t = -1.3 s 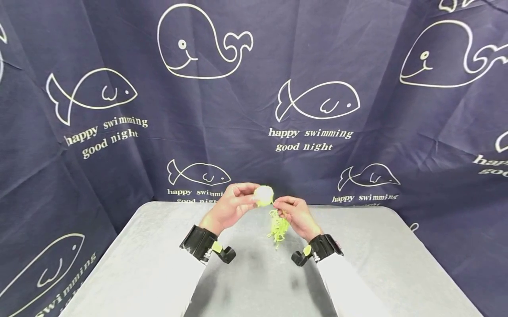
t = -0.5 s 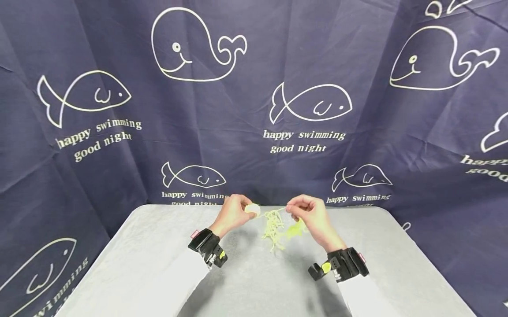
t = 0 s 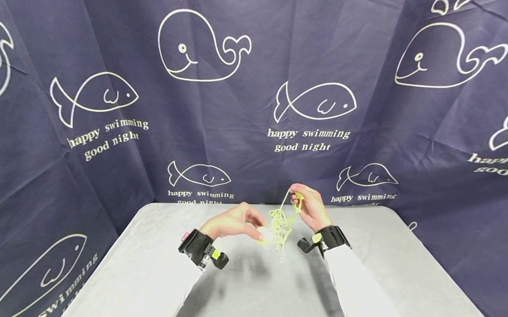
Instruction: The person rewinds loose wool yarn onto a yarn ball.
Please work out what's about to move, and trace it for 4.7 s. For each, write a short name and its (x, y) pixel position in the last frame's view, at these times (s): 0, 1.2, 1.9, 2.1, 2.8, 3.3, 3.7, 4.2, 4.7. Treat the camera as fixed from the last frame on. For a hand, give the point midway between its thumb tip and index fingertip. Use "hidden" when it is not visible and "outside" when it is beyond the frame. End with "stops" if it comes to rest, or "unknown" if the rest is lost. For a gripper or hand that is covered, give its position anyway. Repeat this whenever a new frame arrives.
yellow-green yarn ball: (264, 235) (259, 222) (278, 200) (267, 182) (264, 220) (279, 216) (262, 185) (258, 185) (254, 192)
loose yellow-green yarn: (281, 225) (280, 227) (281, 231) (281, 233) (282, 228) (282, 232) stops
left hand: (261, 235) (258, 224) (273, 202) (263, 184) (263, 221) (273, 217) (258, 184) (253, 184) (253, 190)
right hand: (290, 189) (294, 194) (273, 209) (271, 219) (299, 200) (287, 197) (267, 212) (265, 219) (272, 220)

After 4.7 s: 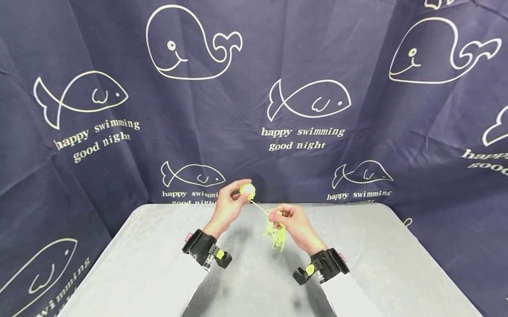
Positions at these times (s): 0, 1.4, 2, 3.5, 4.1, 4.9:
yellow-green yarn ball: (248, 192) (270, 218) (246, 181) (238, 181) (247, 239) (260, 174)
left hand: (247, 189) (266, 219) (243, 183) (235, 182) (245, 241) (257, 176)
right hand: (267, 219) (272, 196) (268, 219) (277, 228) (295, 183) (263, 229)

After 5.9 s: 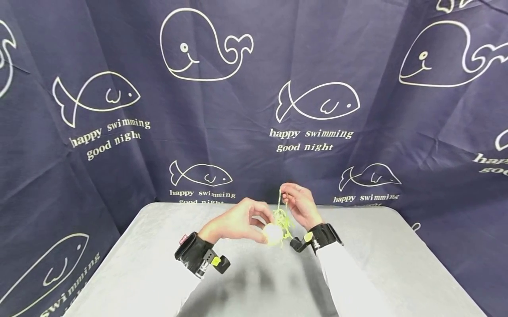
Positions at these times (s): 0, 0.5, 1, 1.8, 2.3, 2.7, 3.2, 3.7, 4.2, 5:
yellow-green yarn ball: (272, 234) (259, 178) (251, 203) (274, 212) (255, 185) (252, 217) (272, 236) (257, 180) (251, 197) (274, 210)
loose yellow-green yarn: (283, 224) (281, 235) (283, 228) (282, 229) (281, 232) (285, 226) (284, 227) (284, 239) (287, 229) (283, 233)
left hand: (268, 233) (255, 179) (249, 206) (269, 215) (252, 187) (251, 219) (267, 235) (251, 181) (248, 199) (268, 211)
right hand: (280, 189) (269, 225) (289, 214) (273, 204) (270, 225) (297, 198) (284, 190) (265, 222) (289, 204) (273, 208)

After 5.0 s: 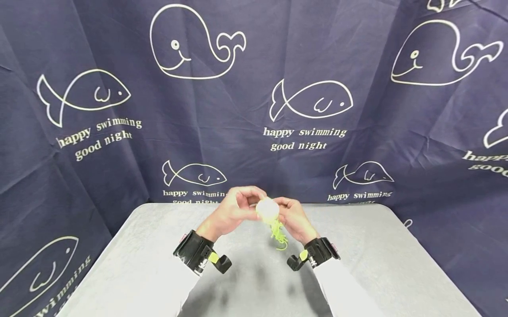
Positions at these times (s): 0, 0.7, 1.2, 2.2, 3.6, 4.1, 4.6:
yellow-green yarn ball: (268, 210) (249, 198) (272, 239) (258, 227) (254, 216) (268, 210) (247, 189)
loose yellow-green yarn: (278, 232) (280, 229) (283, 228) (279, 227) (279, 229) (284, 242) (284, 244)
left hand: (262, 211) (246, 200) (266, 238) (256, 228) (251, 216) (265, 208) (241, 187)
right hand: (267, 207) (277, 212) (282, 192) (280, 195) (280, 195) (270, 203) (265, 214)

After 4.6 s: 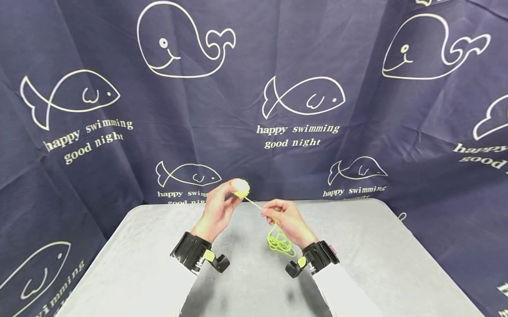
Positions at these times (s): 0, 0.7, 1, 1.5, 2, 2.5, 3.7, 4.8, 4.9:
yellow-green yarn ball: (240, 188) (239, 194) (239, 198) (257, 222) (264, 210) (235, 181) (242, 176) (262, 215) (257, 196)
loose yellow-green yarn: (279, 242) (281, 242) (281, 242) (279, 236) (277, 238) (277, 243) (276, 240) (283, 229) (282, 231)
left hand: (234, 186) (239, 189) (239, 195) (258, 224) (258, 211) (232, 183) (236, 179) (256, 215) (250, 198)
right hand: (259, 212) (263, 213) (264, 213) (271, 197) (264, 200) (258, 217) (254, 217) (273, 198) (266, 207)

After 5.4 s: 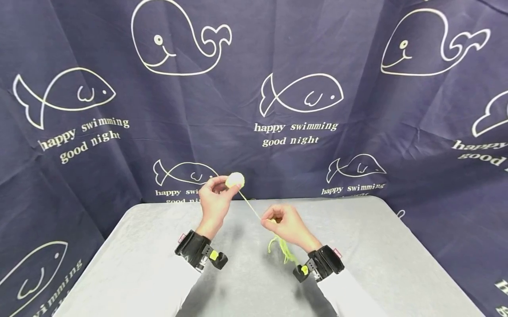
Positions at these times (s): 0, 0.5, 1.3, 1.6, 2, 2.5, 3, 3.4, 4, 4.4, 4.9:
yellow-green yarn ball: (236, 181) (247, 222) (249, 177) (243, 188) (251, 216) (266, 213) (246, 179) (250, 208) (267, 216) (244, 181) (249, 211)
loose yellow-green yarn: (283, 247) (284, 230) (273, 239) (278, 241) (281, 235) (276, 231) (274, 238) (282, 235) (281, 235) (276, 241) (283, 233)
left hand: (232, 183) (243, 224) (243, 180) (240, 190) (247, 219) (259, 214) (243, 181) (247, 210) (260, 217) (238, 183) (248, 215)
right hand: (260, 223) (285, 187) (254, 218) (258, 216) (284, 186) (268, 198) (258, 219) (278, 196) (270, 200) (257, 224) (277, 200)

